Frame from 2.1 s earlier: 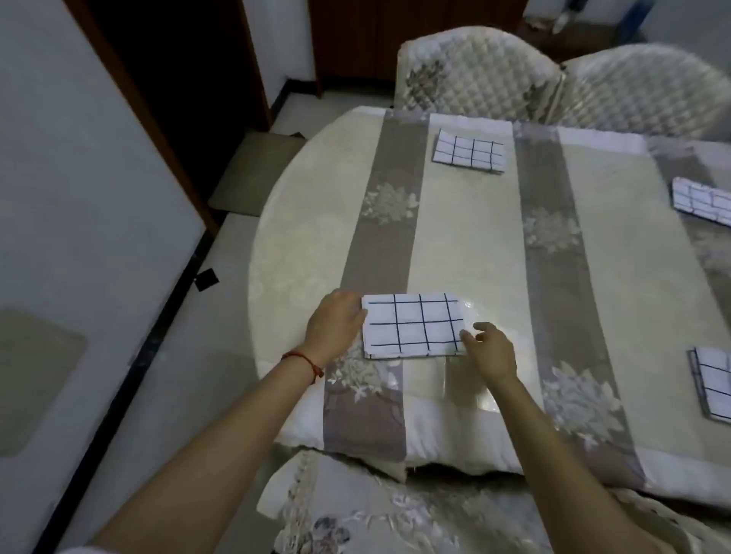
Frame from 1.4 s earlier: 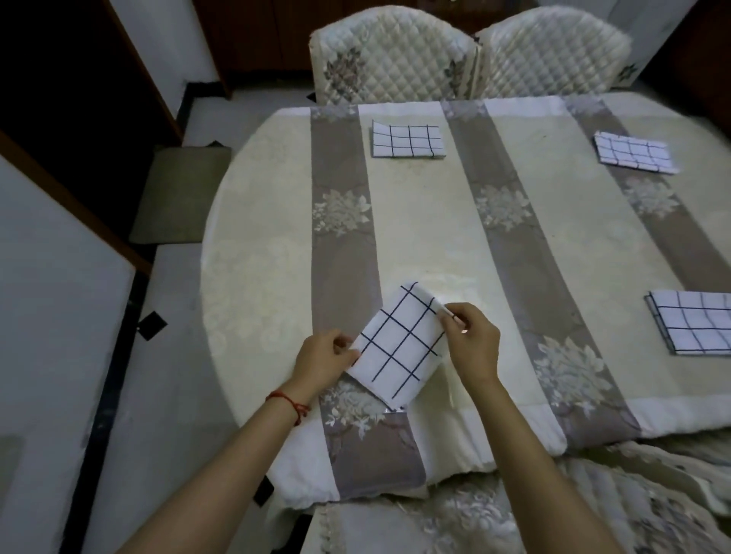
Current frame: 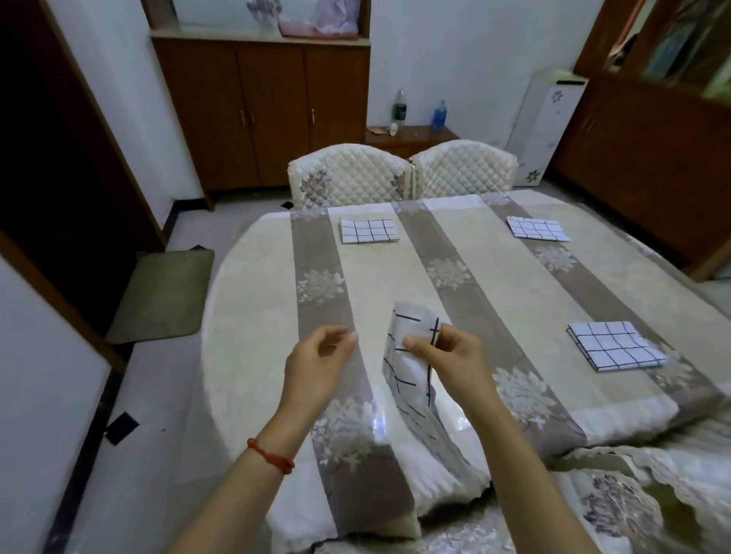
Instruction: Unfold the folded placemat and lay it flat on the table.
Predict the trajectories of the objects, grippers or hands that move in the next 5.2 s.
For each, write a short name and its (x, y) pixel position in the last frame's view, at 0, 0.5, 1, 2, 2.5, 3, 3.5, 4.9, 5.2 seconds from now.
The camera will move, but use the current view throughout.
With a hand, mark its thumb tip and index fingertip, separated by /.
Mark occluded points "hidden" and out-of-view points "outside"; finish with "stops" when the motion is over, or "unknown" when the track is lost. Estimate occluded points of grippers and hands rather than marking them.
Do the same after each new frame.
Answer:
white placemat with black grid: (416, 383) (417, 369) (384, 357) (445, 387) (430, 357) (375, 333) (400, 324) (397, 392) (397, 393)
left hand: (354, 333)/(351, 327) (404, 334)/(421, 339) (293, 316)/(304, 324) (444, 294)/(450, 288) (367, 256)/(374, 261) (252, 228)/(253, 228) (257, 234)/(261, 237) (362, 357)/(347, 349) (361, 358)/(341, 350)
right hand: (402, 339)/(407, 346) (411, 353)/(412, 344) (478, 310)/(485, 332) (447, 300)/(486, 312) (491, 299)/(501, 306) (567, 289)/(553, 277) (548, 231)/(535, 236) (425, 338)/(434, 321) (427, 337)/(438, 323)

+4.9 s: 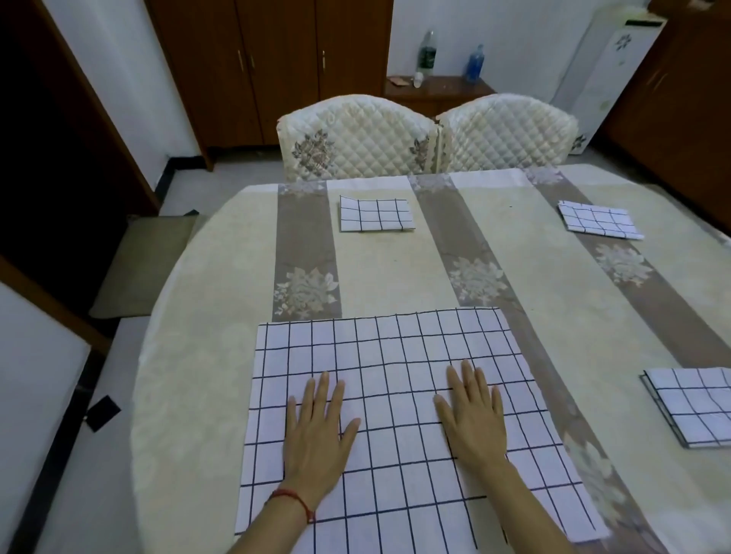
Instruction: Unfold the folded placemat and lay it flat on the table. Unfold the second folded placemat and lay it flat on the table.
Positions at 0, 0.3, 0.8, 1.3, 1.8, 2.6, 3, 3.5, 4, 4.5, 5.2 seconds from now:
white placemat with black grid: (400, 425) (401, 425) (400, 428) (399, 426) (395, 429) (397, 427) (392, 411) stops
white placemat with black grid: (693, 406) (693, 406) (693, 406) (693, 406) (693, 406) (693, 406) (693, 406) (693, 406) (695, 411) outside outside
left hand: (351, 410)/(334, 388) (350, 411)/(326, 389) (329, 410)/(308, 386) (375, 366)/(370, 337) (372, 450)/(353, 415) (377, 458)/(361, 427) (583, 483)/(569, 459) (690, 425)/(660, 405) (684, 414)/(681, 414) outside outside
right hand: (443, 395)/(457, 360) (446, 391)/(461, 360) (473, 402)/(485, 371) (412, 409)/(422, 377) (413, 409)/(422, 378) (551, 458)/(543, 430) outside outside outside outside outside

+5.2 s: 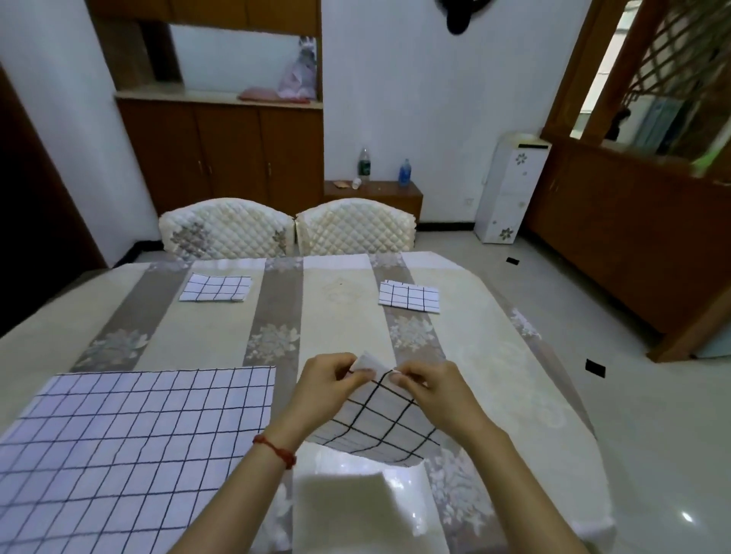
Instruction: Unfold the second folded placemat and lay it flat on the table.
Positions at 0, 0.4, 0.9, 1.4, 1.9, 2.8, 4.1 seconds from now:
white placemat with black grid: (375, 420) (385, 425) (432, 412) (418, 403) (383, 383) (400, 403) (405, 341)
left hand: (372, 370)/(359, 387) (374, 357)/(349, 387) (395, 355)/(386, 326) (376, 319)/(380, 332) (318, 304)/(321, 320) (392, 331)/(401, 339) (294, 339)/(296, 334)
right hand: (389, 373)/(385, 375) (431, 373)/(427, 367) (411, 347)/(411, 344) (459, 380)/(507, 388) (472, 344)/(476, 363) (399, 347)/(409, 351) (536, 360)/(537, 353)

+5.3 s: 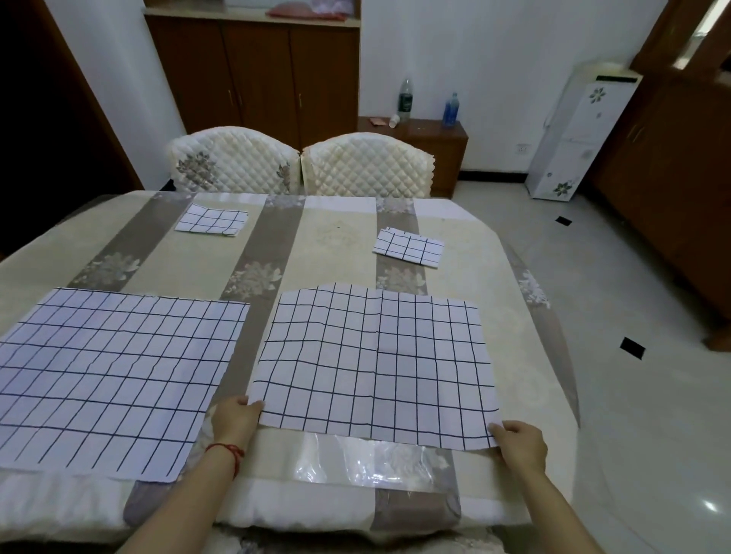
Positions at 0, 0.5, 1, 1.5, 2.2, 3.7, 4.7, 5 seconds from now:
white placemat with black grid: (376, 363) (378, 381) (379, 383) (380, 386) (387, 405) (380, 415) (381, 411) (376, 409)
left hand: (263, 402)/(258, 411) (250, 435)/(244, 445) (260, 418)/(254, 433) (254, 425)/(244, 425) (272, 341)/(259, 344) (367, 369)/(353, 354) (345, 356)/(318, 338) (390, 364)/(383, 338)
right hand: (492, 424)/(492, 430) (502, 450)/(504, 456) (504, 448)/(505, 452) (478, 413)/(489, 400) (381, 391)/(389, 366) (385, 371)/(395, 351) (439, 397)/(453, 374) (441, 394)/(454, 374)

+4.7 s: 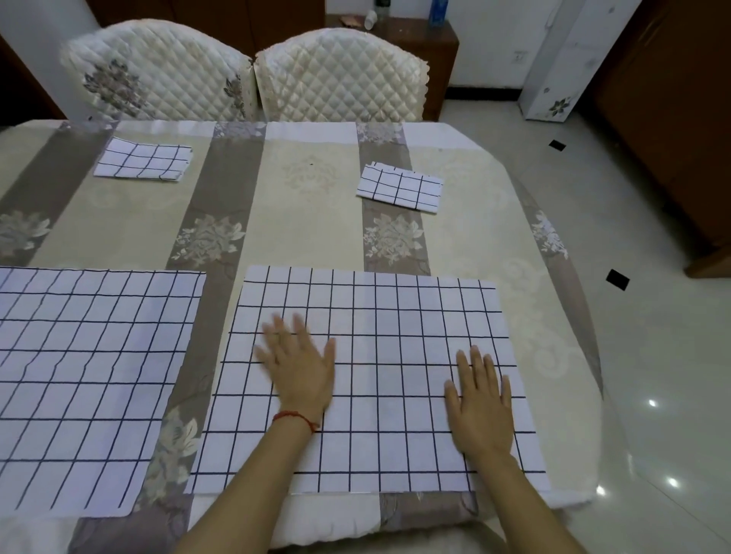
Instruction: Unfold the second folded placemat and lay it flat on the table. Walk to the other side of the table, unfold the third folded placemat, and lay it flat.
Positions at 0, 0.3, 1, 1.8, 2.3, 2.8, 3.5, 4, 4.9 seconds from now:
white placemat with black grid: (375, 377) (369, 375) (340, 353) stops
white placemat with black grid: (400, 187) (400, 187) (400, 187) (400, 187) (400, 187) (400, 187) (400, 187) (400, 187) (405, 153)
left hand: (332, 337)/(297, 315) (389, 344)/(377, 309) (588, 395)/(565, 373) (664, 331)/(652, 330) (621, 251)/(636, 252) (591, 244)/(604, 240) (509, 118)/(513, 116) (444, 164)/(435, 171) (433, 142)/(433, 127)
right hand: (450, 381)/(463, 349) (453, 379)/(464, 348) (685, 432)/(666, 412) outside outside/(720, 287) (648, 187)/(636, 193) (527, 117)/(518, 124) (434, 105)/(429, 112) (413, 120)/(395, 129)

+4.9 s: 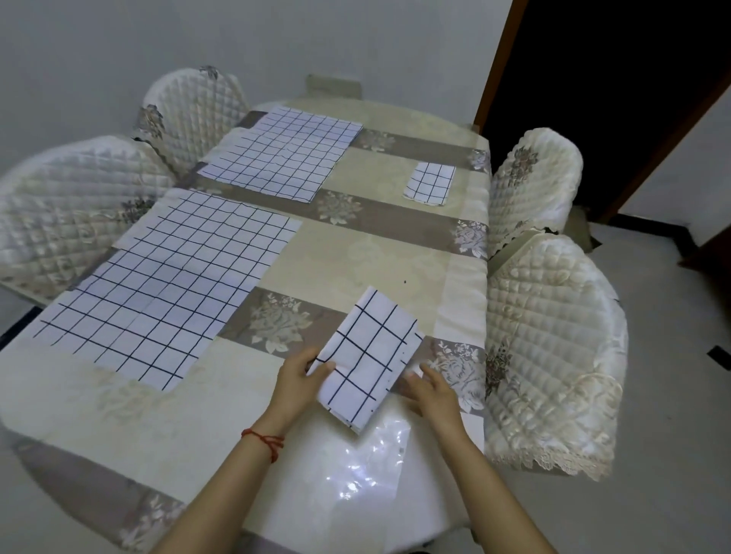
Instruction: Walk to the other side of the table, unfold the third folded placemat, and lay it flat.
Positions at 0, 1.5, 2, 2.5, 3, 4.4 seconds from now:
white placemat with black grid: (367, 358) (367, 347) (345, 331) (375, 376) (358, 359) (363, 366)
left hand: (333, 361)/(342, 355) (351, 330)/(349, 298) (307, 264)/(306, 264) (368, 320)/(374, 335) (280, 309)/(281, 308) (384, 280)/(390, 288)
right hand: (406, 372)/(416, 361) (376, 319)/(368, 323) (411, 338)/(422, 358) (351, 353)/(381, 357) (410, 314)/(435, 334) (380, 282)/(402, 311)

